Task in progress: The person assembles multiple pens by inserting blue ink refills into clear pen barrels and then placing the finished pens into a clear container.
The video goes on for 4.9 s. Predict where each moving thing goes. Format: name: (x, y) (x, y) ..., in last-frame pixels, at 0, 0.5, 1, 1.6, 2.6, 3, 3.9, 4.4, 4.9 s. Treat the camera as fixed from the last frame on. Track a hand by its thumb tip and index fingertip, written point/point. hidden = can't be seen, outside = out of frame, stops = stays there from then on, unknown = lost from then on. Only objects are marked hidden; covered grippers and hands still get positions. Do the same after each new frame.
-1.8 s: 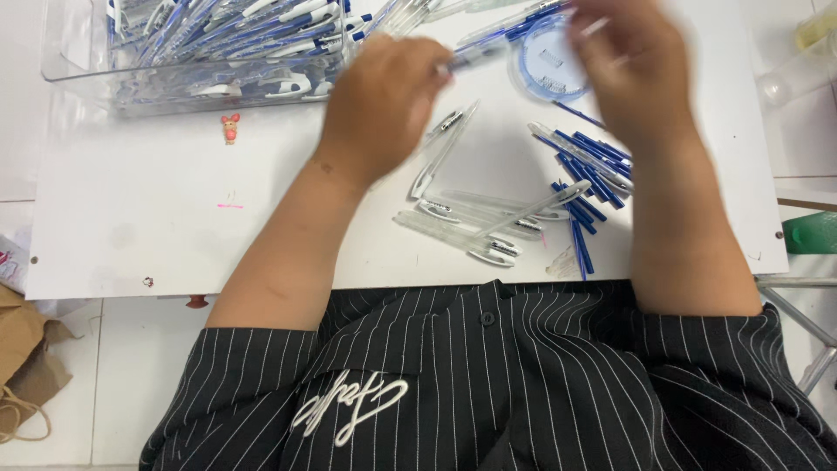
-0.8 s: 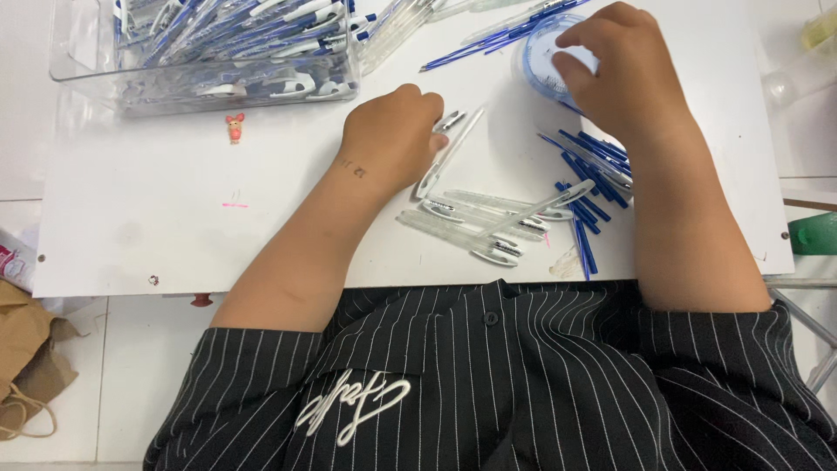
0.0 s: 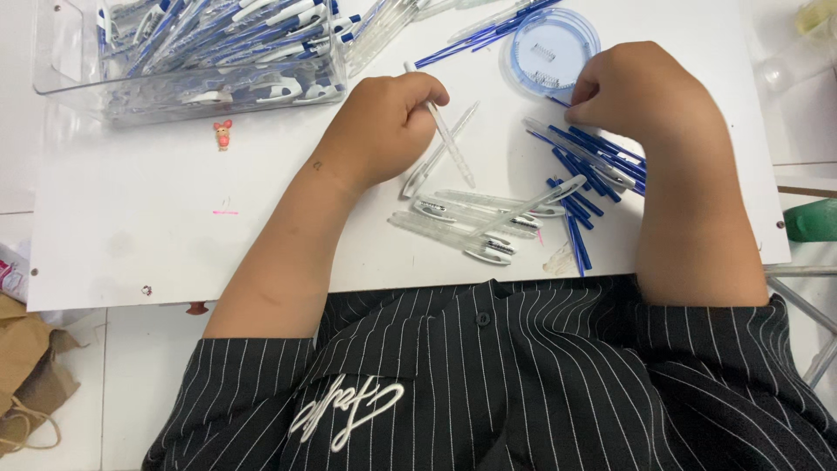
clear pen barrel with white clip: (441, 126) (436, 70) (443, 49) (407, 36) (453, 95) (457, 105) (458, 102) (452, 90) (454, 88)
blue ink refill: (565, 105) (596, 107) (584, 31) (544, 46) (545, 34) (520, 50) (574, 59) hidden hidden
small metal spring: hidden hidden hidden hidden (511, 82) (505, 99) hidden hidden hidden
left hand: (411, 115)/(445, 111) (442, 90)/(409, 114) (452, 94)/(429, 113) (433, 77)/(438, 86) (445, 105)/(442, 107) (449, 113)/(435, 114) (454, 112)/(448, 110) (448, 102)/(442, 100) (438, 107)/(425, 109)
right hand: (581, 115)/(578, 117) (593, 61)/(577, 44) outside/(573, 24) (557, 49)/(567, 68) (539, 76)/(536, 86) (520, 94)/(527, 102) (513, 75)/(503, 79) (515, 107)/(525, 7) (631, 120)/(645, 117)

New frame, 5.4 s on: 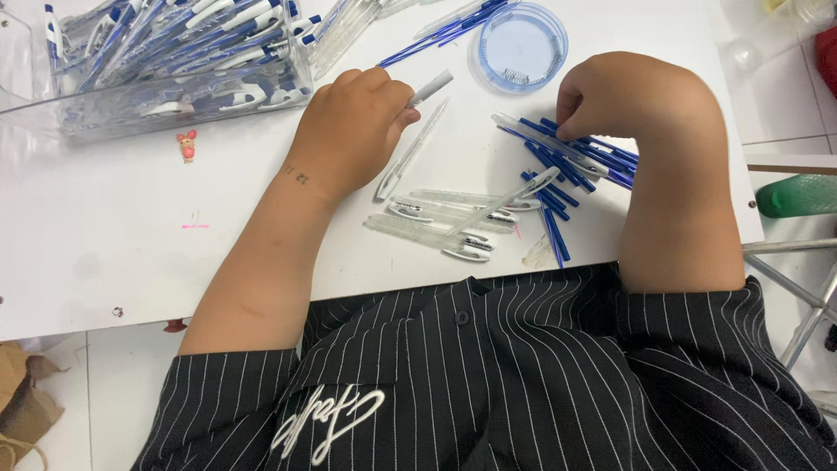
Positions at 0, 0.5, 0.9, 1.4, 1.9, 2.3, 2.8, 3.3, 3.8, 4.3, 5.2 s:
clear pen barrel with white clip: (418, 97) (420, 100) (421, 90) (425, 90) (433, 103) (439, 116) (430, 111) (442, 115) (434, 90) (420, 84) hidden
short blue pen plunger: (562, 132) (556, 125) (515, 96) (523, 56) (485, 87) (485, 87) (486, 86) (498, 87) (488, 58) (480, 51) hidden
left hand: (410, 114)/(399, 116) (410, 118)/(401, 118) (416, 106)/(397, 120) (421, 107)/(430, 97) (426, 118)/(436, 108) (433, 124)/(420, 142) (423, 123)/(439, 121) (430, 129)/(451, 140) (420, 110)/(421, 129) (410, 99)/(423, 81) (317, 45)/(362, 4)
right hand: (569, 135)/(567, 133) (552, 128)/(552, 125) (515, 88)/(523, 80) (519, 49)/(490, 27) (486, 82)/(494, 81) (474, 78)/(447, 72) (494, 72)/(470, 58) (497, 83)/(501, 69) (490, 49)/(496, 50) (503, 39)/(492, 23) (583, 5)/(587, 1)

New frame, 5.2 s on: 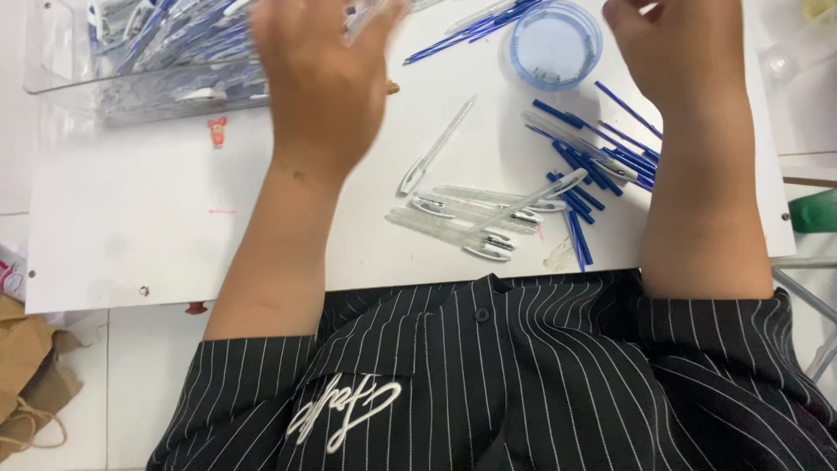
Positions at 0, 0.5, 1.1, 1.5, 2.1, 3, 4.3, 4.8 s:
clear pen barrel with white clip: (437, 145) (433, 151) (433, 138) (447, 108) (451, 95) (445, 88) (454, 90) (454, 98)
blue ink refill: (630, 110) (630, 110) (619, 134) (610, 129) (528, 97) (571, 77) (565, 71) (552, 80)
small metal spring: hidden hidden hidden hidden hidden (548, 76) (515, 85) (512, 97)
left hand: (351, 37)/outside (427, 143)/(446, 142) (405, 127)/(417, 126) (414, 106)/(427, 107) (416, 100)/(428, 96) (410, 98)/(418, 93) (417, 98)/(427, 92) (418, 101)/(432, 99)
right hand: (620, 4)/(624, 0) (624, 67)/(639, 67) (594, 132)/(595, 125) (599, 108)/(592, 115) (556, 107)/(541, 108) (593, 77)/(581, 82) (531, 92)/(528, 91) (527, 98)/(521, 99)

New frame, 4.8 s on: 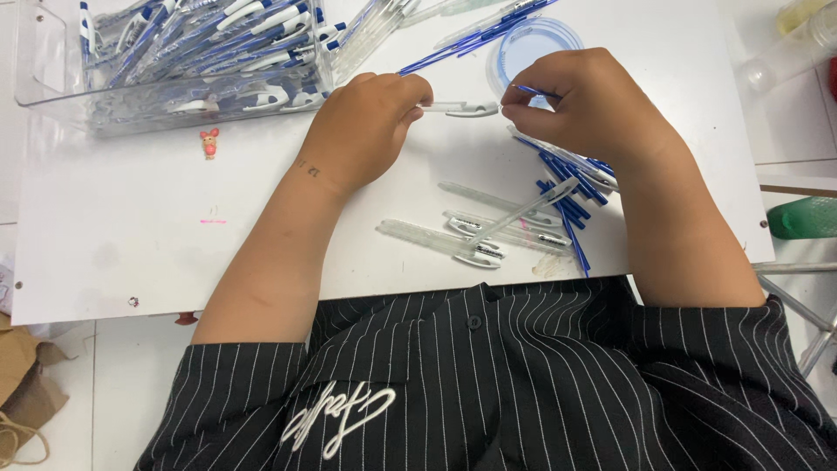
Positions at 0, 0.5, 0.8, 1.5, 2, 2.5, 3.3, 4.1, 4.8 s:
clear pen barrel with white clip: (445, 109) (450, 105) (440, 97) (449, 113) (453, 108) (432, 58) (450, 93) (463, 89) (458, 96)
blue ink refill: (539, 92) (544, 77) (516, 86) (514, 111) hidden hidden hidden hidden hidden
short blue pen plunger: (538, 123) (538, 123) (538, 123) (538, 123) (538, 123) (526, 119) (512, 79) (522, 71) hidden
left hand: (409, 111)/(422, 109) (417, 112)/(425, 110) (408, 105)/(416, 101) (415, 116)/(428, 112) (421, 115)/(433, 109) (404, 87)/(404, 78) (417, 104)/(425, 98) (424, 103)/(441, 100) (418, 112)/(438, 116)
right hand: (515, 109)/(510, 110) (514, 96)/(498, 73) (533, 93)/(508, 99) (518, 117)/(494, 90) (547, 69)/(515, 24) (551, 117)/(538, 126) (522, 80)/(516, 71) (524, 63)/(514, 46) (526, 82)/(514, 88)

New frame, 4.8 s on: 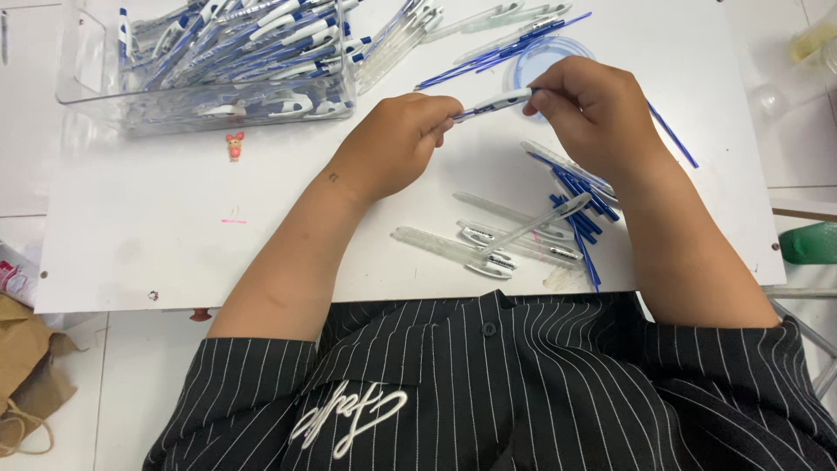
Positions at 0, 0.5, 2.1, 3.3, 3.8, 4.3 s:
bunch of clear pen barrels: (394, 50) (394, 50) (394, 50) (394, 50) (423, 27) hidden
left hand: (438, 123)/(457, 128) (442, 127)/(450, 136) outside (469, 107)/(465, 65) (445, 89)/(432, 91) (404, 47)/(417, 37)
right hand: (544, 99)/(532, 104) (541, 91)/(538, 117) outside/(693, 16) (645, 28)/(639, 21) (612, 57)/(605, 64) (604, 58)/(603, 73)

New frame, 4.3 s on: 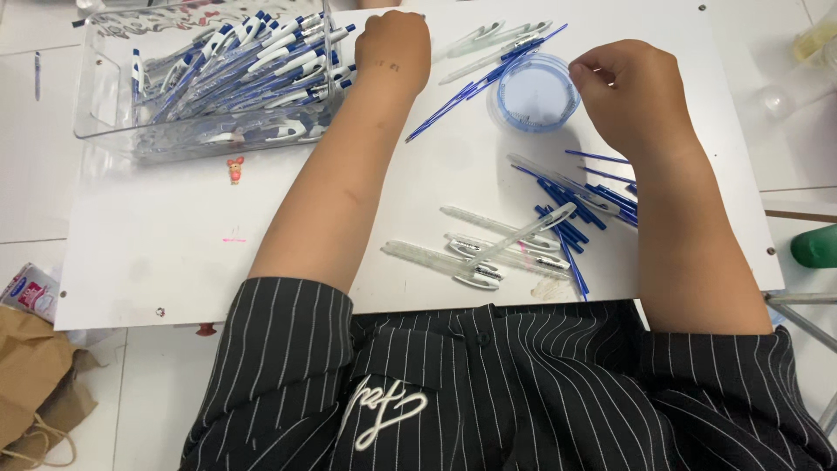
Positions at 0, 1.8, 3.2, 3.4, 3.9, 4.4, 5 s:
clear pen barrel with white clip: hidden (411, 121) (411, 121) (411, 121) (434, 101) (425, 120) (425, 122)
right hand: (581, 69)/(582, 84) (624, 40)/(620, 24) (584, 67)/(578, 59) (578, 74)/(575, 66) (560, 84)/(553, 80) (536, 110)/(529, 107) (545, 99)/(539, 99)

